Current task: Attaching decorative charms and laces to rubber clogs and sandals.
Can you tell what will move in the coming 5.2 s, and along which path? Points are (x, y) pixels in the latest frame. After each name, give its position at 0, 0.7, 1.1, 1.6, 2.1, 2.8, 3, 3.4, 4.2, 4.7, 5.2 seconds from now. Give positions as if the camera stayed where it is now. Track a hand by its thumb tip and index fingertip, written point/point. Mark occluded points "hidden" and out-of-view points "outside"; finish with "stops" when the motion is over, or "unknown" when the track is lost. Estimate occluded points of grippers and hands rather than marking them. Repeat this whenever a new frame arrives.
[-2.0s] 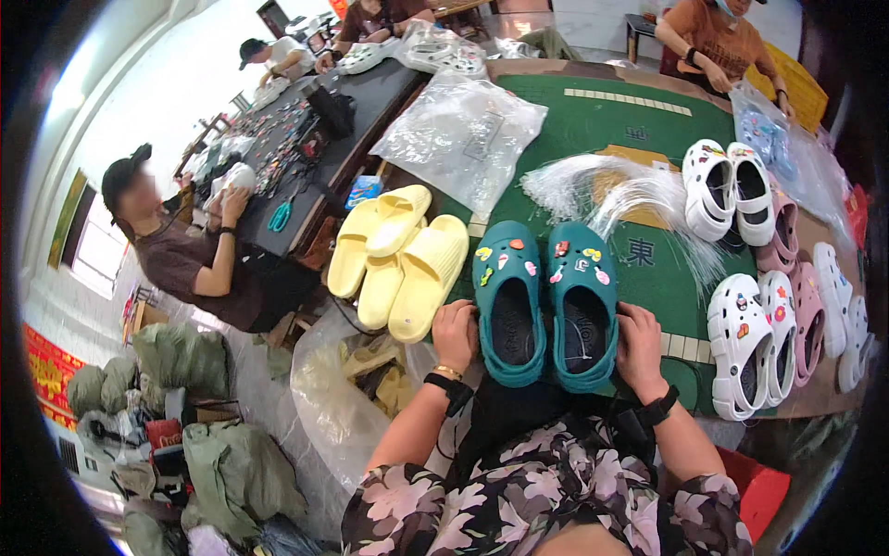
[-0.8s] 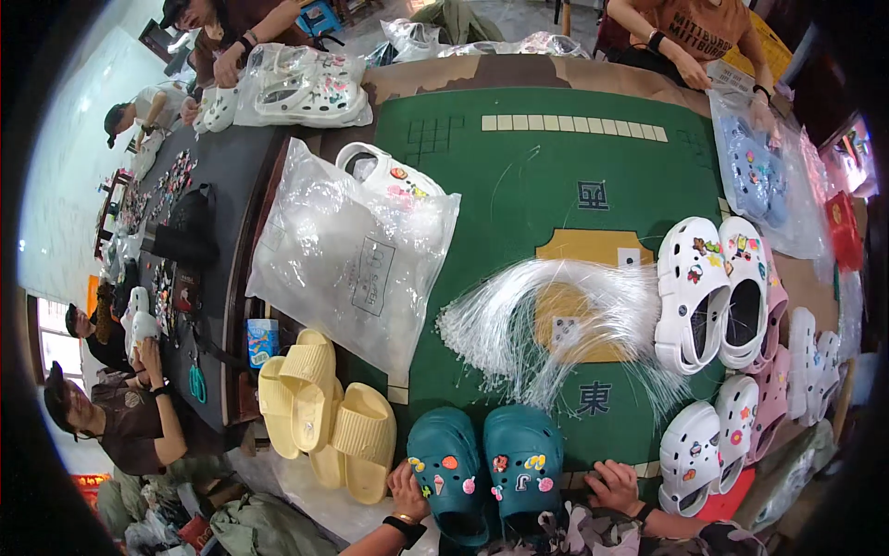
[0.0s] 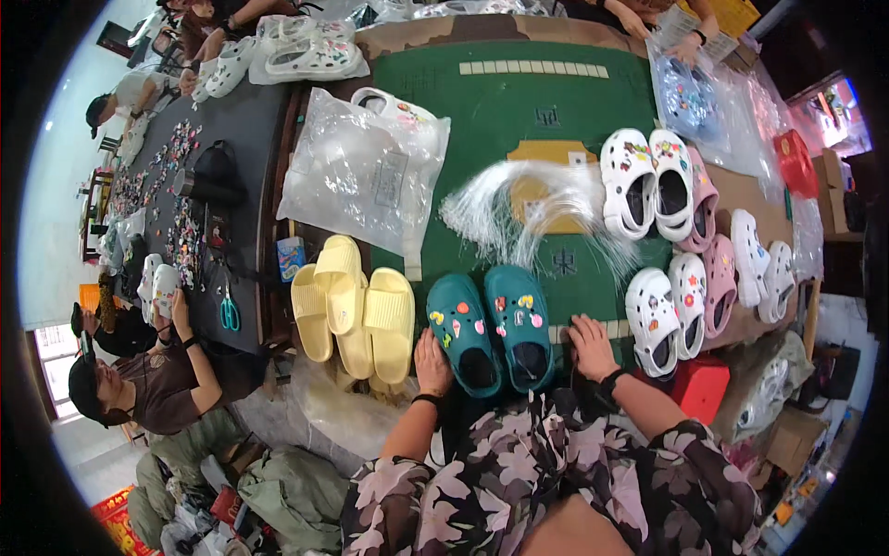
teal clog with charms: (520, 327) (521, 326) (512, 312) (505, 305) (505, 307) (507, 304) stops
thin clear plastic tie: hidden hidden hidden hidden hidden hidden (537, 204) (567, 207) (624, 189) (535, 343) (499, 337)
left hand: (444, 351)/(435, 332) (455, 357)/(432, 332) (446, 354)/(422, 321) (466, 366)/(458, 350) (457, 360)/(458, 355) (398, 324)/(407, 322) (387, 330)/(396, 326) (405, 334)/(413, 332) (452, 344)/(451, 336) (448, 350)/(440, 340) (461, 340)/(454, 342)
right hand: (577, 349)/(571, 329) (544, 355)/(555, 316) (541, 326)/(547, 292) (529, 319)/(534, 288) (527, 350)/(526, 338) (537, 191)/(536, 188) (535, 184)/(534, 188) (577, 191)/(574, 203) (642, 187)/(625, 191) (550, 365)/(556, 360) (523, 354)/(532, 349)

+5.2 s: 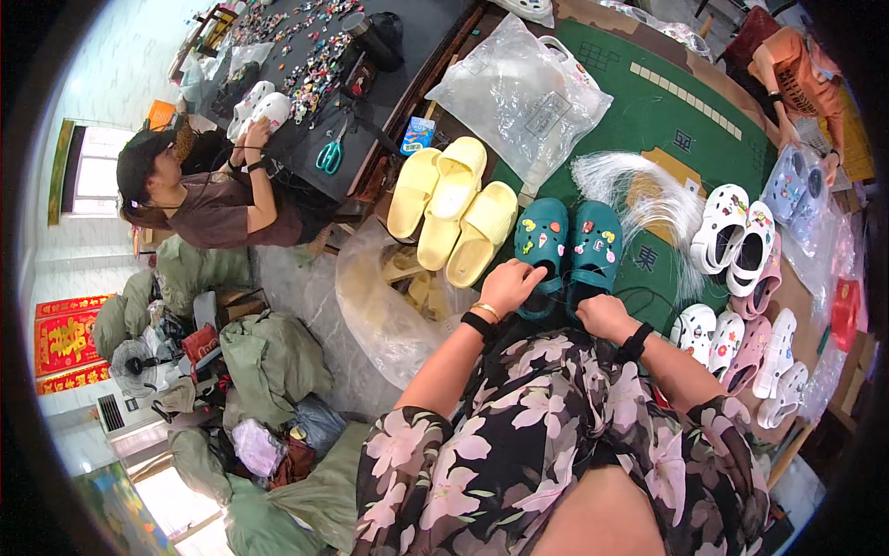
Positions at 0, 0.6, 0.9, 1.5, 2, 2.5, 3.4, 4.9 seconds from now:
thin clear plastic tie: (567, 292) (564, 288) (559, 284) (575, 285) (590, 290) (581, 290) hidden (611, 252)
left hand: (544, 272)/(532, 274) (545, 277)/(535, 275) (536, 272)/(529, 274) (530, 249)/(523, 252) (588, 279)/(580, 277) (589, 274)/(579, 273) (612, 261)/(610, 261) (597, 257)/(596, 254)
right hand: (579, 316)/(588, 317) (581, 308)/(586, 310) (579, 306)/(585, 307) (625, 316)/(625, 318) (595, 326)/(588, 321) (569, 333)/(567, 328) (581, 314)/(579, 308) (614, 257)/(609, 247)

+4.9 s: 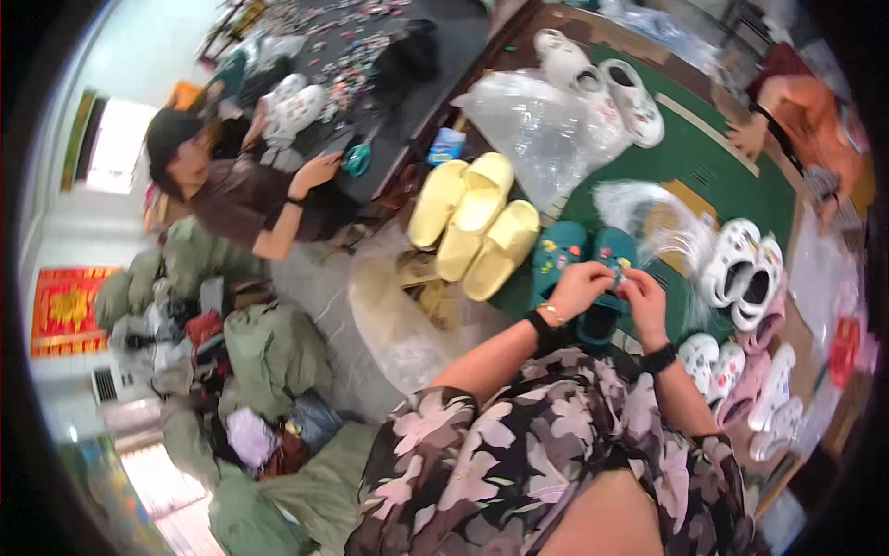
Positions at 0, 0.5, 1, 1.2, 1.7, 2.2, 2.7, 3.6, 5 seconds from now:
thin clear plastic tie: (618, 277) (615, 275) (614, 277) (612, 276) (613, 277) (614, 277) (610, 273) (618, 278) (598, 206)
left hand: (604, 281)/(603, 278) (607, 280)/(606, 279) (608, 284)/(605, 282) (608, 283)/(605, 282) (609, 282)/(605, 282) (610, 278)/(605, 279) (607, 277)/(603, 277) (612, 279)/(608, 277) (492, 196)/(486, 189)
right hand: (620, 281)/(616, 271) (623, 274)/(619, 274) (620, 277)/(616, 280) (618, 277)/(614, 280) (618, 276)/(617, 280) (618, 276)/(617, 281) (616, 277)/(615, 284) (624, 273)/(622, 280) (695, 222)/(695, 240)

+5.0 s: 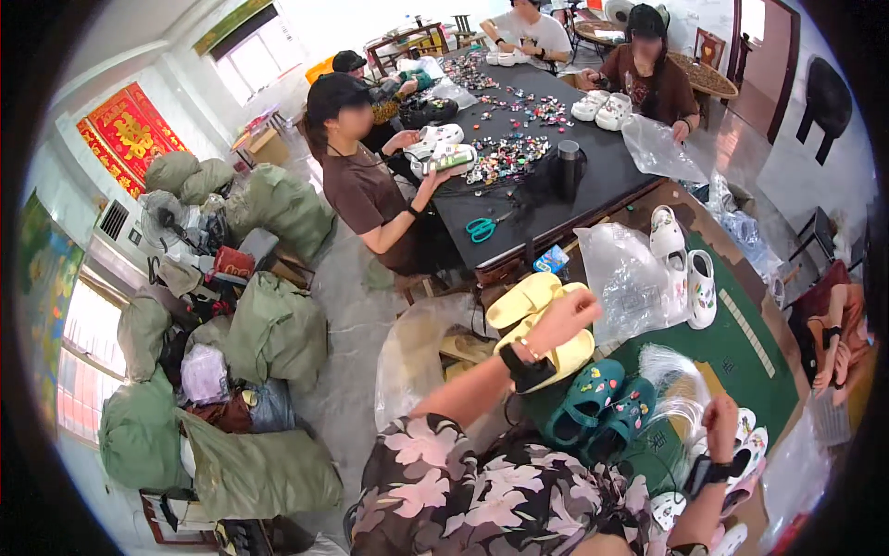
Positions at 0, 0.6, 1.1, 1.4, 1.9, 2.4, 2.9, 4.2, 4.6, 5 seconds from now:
thin clear plastic tie: (657, 354) (684, 332) (702, 344) (707, 353) (699, 337) (688, 327) (671, 337) (665, 345) (673, 351) (671, 351)
left hand: (598, 312)/(593, 306) (624, 302)/(597, 309) (685, 339)/(655, 346) (688, 349)/(658, 353) (678, 337)/(647, 342) (667, 317)/(639, 322) (646, 330)/(619, 335) (645, 337)/(635, 347) (655, 341)/(638, 351) (652, 339)/(635, 350)
right hand: (715, 395)/(710, 409) (750, 356)/(750, 382) (725, 336)/(731, 365) (726, 344)/(730, 373) (717, 333)/(725, 364) (705, 337)/(706, 360) (693, 345)/(691, 362) (684, 350)/(681, 367) (690, 360)/(696, 381) (688, 360)/(694, 382)

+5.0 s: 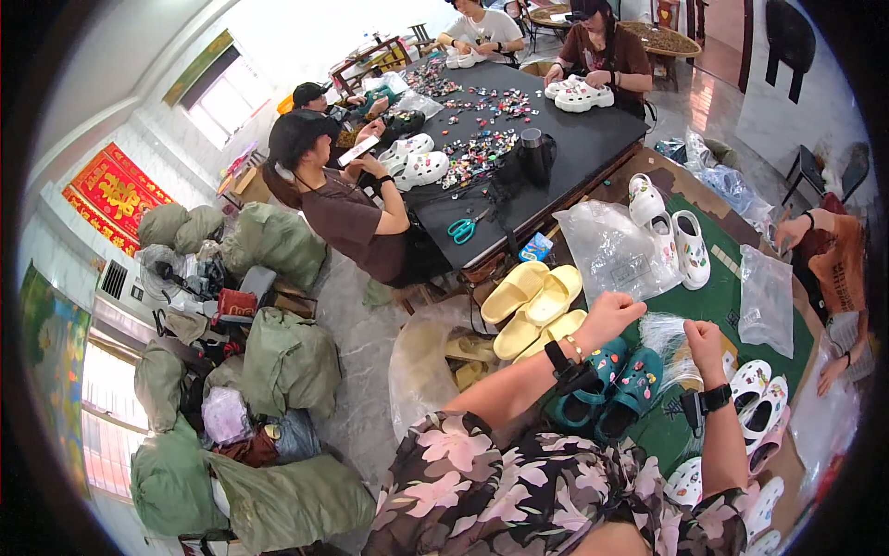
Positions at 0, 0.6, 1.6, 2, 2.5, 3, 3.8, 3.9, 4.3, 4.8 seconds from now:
thin clear plastic tie: (665, 316) (659, 320) (662, 328) (658, 331) (664, 333) (657, 357) (650, 366) (649, 366) (649, 368) hidden
left hand: (642, 307)/(627, 320) (653, 308)/(635, 314) (673, 309)/(656, 321) (674, 305)/(654, 319) (675, 309)/(660, 326) (682, 322)/(664, 333) outside outside outside (595, 198)/(594, 179)
right hand: (686, 322)/(696, 343) (667, 326)/(675, 329) (642, 352)/(641, 348) (637, 357)/(636, 357) (650, 352)/(647, 355) (651, 362)/(648, 366) (653, 369)/(648, 372) (654, 370)/(650, 373) (654, 373)/(650, 376) (690, 325)/(688, 316)

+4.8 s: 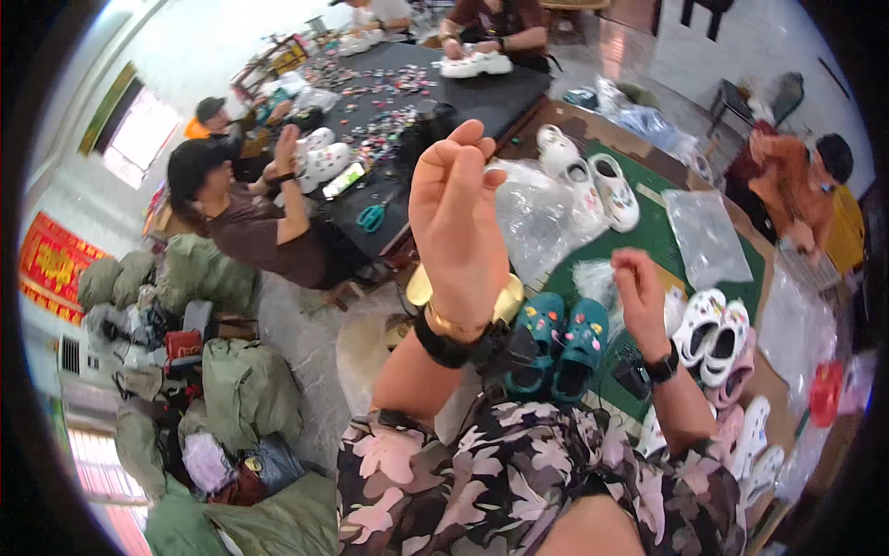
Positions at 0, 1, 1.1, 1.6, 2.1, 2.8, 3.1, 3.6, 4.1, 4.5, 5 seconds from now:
left hand: (460, 164)/(456, 143) (524, 217)/(527, 216) (519, 218)/(521, 215) (523, 222)/(525, 220) (528, 224)/(529, 221) (510, 222)/(515, 225) (539, 225)/(545, 226) (572, 227)/(580, 231) (565, 226)/(573, 228) (534, 240)/(538, 242) (576, 263)/(565, 251)
right hand: (620, 272)/(616, 263) (668, 223)/(660, 220) (664, 223)/(656, 220) (658, 227)/(650, 225) (656, 231)/(648, 228) (646, 222)/(639, 219) (631, 236)/(621, 234) (617, 244)/(611, 243) (623, 245)/(616, 245) (628, 245)/(617, 245) (593, 259)/(593, 256)

